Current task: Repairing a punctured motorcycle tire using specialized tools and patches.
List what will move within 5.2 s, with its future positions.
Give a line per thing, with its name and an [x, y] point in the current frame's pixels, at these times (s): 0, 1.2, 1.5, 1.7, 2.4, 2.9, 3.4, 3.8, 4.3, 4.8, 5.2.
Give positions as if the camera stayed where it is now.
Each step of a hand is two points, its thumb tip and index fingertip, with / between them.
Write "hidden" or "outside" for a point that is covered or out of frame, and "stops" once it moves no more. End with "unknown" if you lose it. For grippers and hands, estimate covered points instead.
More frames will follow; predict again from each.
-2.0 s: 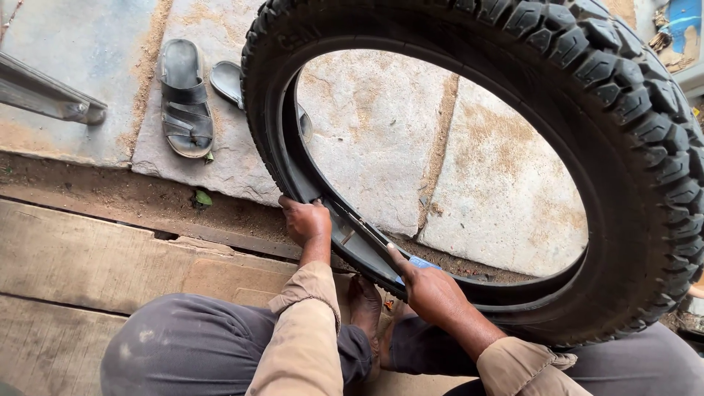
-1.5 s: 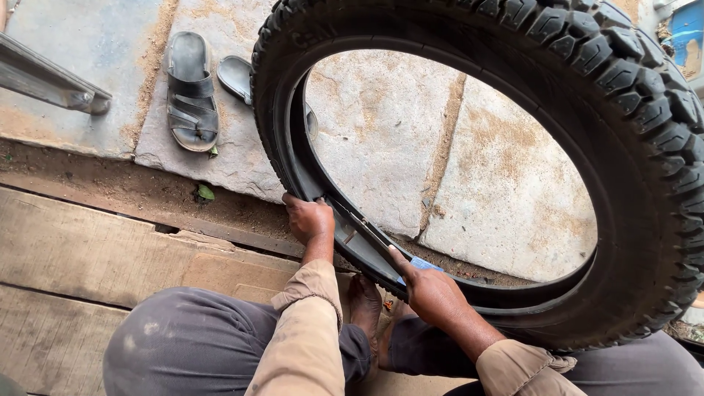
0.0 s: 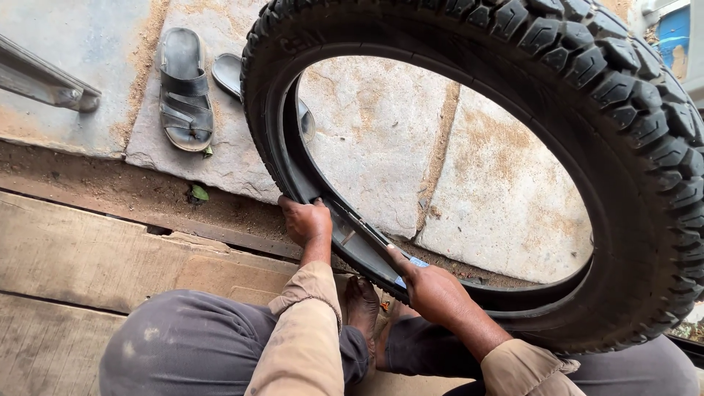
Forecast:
black motorcycle tire: [550, 82] [542, 90] [539, 89] [531, 97] [531, 97] [520, 106] [502, 114] [491, 123] [509, 110] [518, 98] [519, 97]
thin metal rod tool: [387, 252] [386, 251] [385, 247] [385, 250] [379, 249] [380, 252] [378, 253] [386, 246] [386, 242] [391, 245] [378, 234]
left hand: [318, 201]/[286, 200] [315, 202]/[283, 201] [316, 203]/[281, 200] [316, 204]/[284, 202] [316, 203]/[282, 202] [316, 204]/[280, 203] [313, 201]/[278, 203] [319, 198]/[272, 205] [317, 204]/[281, 203] stops
right hand: [408, 279]/[393, 241] [409, 280]/[391, 239] [410, 284]/[389, 242] [415, 291]/[389, 244] [412, 288]/[383, 243] [410, 292]/[383, 245] [409, 292]/[382, 246] [413, 283]/[391, 240] [407, 275]/[391, 238] [397, 263]/[402, 250] [403, 272]/[379, 228]

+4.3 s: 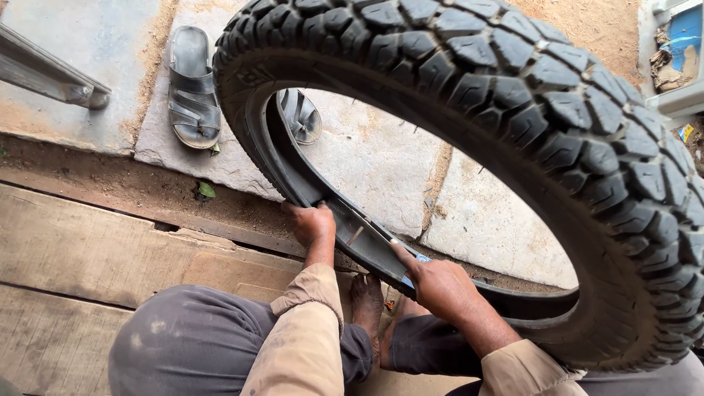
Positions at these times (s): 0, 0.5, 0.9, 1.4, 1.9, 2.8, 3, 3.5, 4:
black motorcycle tire: [517, 112] [526, 100] [527, 99] [529, 97] [525, 98] [517, 97] [538, 92] [552, 81] [552, 84]
thin metal rod tool: [392, 243] [397, 246] [384, 235] [381, 238] [376, 245] stops
right hand: [413, 276]/[397, 239] [403, 264]/[408, 251] [409, 273]/[385, 228] [411, 274]/[382, 234] [405, 286]/[379, 241] [397, 287]/[376, 240] [398, 285]/[378, 241] stops

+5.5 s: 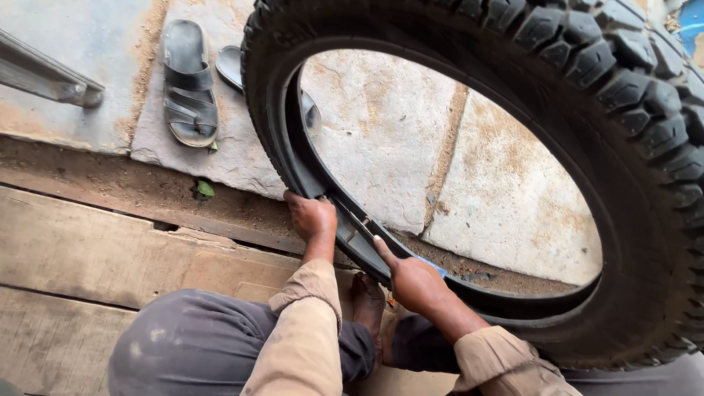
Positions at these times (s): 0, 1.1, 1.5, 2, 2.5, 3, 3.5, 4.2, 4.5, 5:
black motorcycle tire: [552, 79] [552, 89] [549, 93] [546, 97] [541, 98] [541, 88] [542, 95] [535, 90] [533, 90] [541, 94]

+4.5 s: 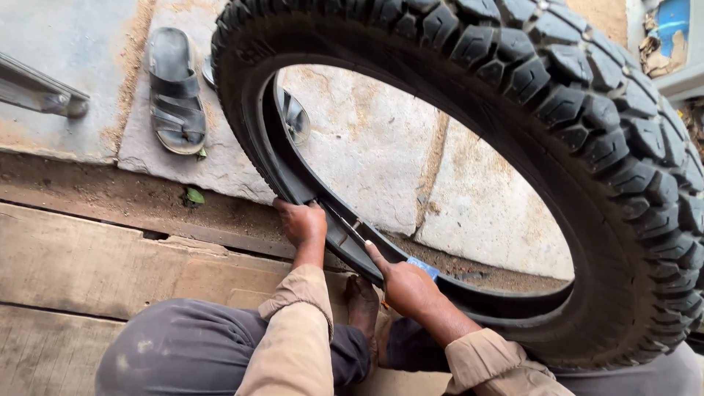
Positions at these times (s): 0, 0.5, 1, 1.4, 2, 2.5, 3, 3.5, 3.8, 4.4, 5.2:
black motorcycle tire: [519, 95] [527, 98] [516, 118] [523, 110] [511, 111] [511, 112] [499, 118] [510, 107] [516, 103] stops

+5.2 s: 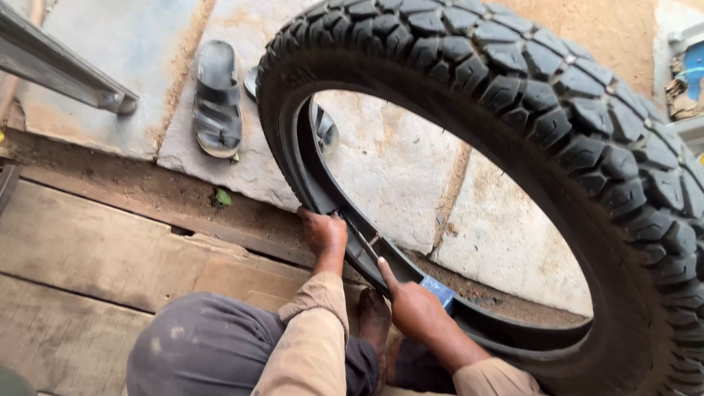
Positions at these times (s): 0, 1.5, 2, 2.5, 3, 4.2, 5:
black motorcycle tire: [543, 121] [544, 118] [518, 133] [531, 124] [519, 137] [561, 94] [574, 107]

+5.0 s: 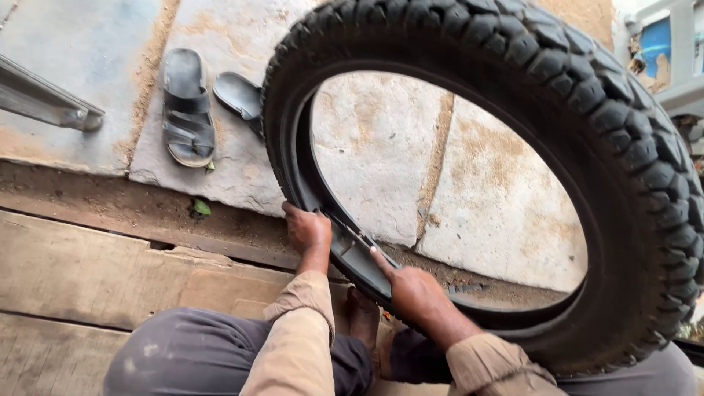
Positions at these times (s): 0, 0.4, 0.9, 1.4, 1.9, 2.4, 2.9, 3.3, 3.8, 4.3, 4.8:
black motorcycle tire: [543, 95] [536, 96] [540, 94] [539, 94] [535, 99] [537, 88] [526, 76] [497, 99] [504, 98] [503, 93] [513, 84]
thin metal rod tool: [374, 251] [377, 251] [394, 253] [395, 247] [396, 238] hidden hidden hidden hidden hidden hidden
long dark flat file: hidden hidden hidden hidden hidden hidden [480, 217] [393, 243] [390, 243] stops
right hand: [402, 288]/[375, 246] [405, 286]/[381, 243] [395, 261]/[405, 262] [397, 252]/[404, 257] [405, 248]/[405, 252] [471, 360]/[473, 369] [489, 231]/[487, 236] [415, 259]/[395, 229] [412, 262]/[389, 232] [408, 262]/[386, 230] [407, 265]/[383, 233]

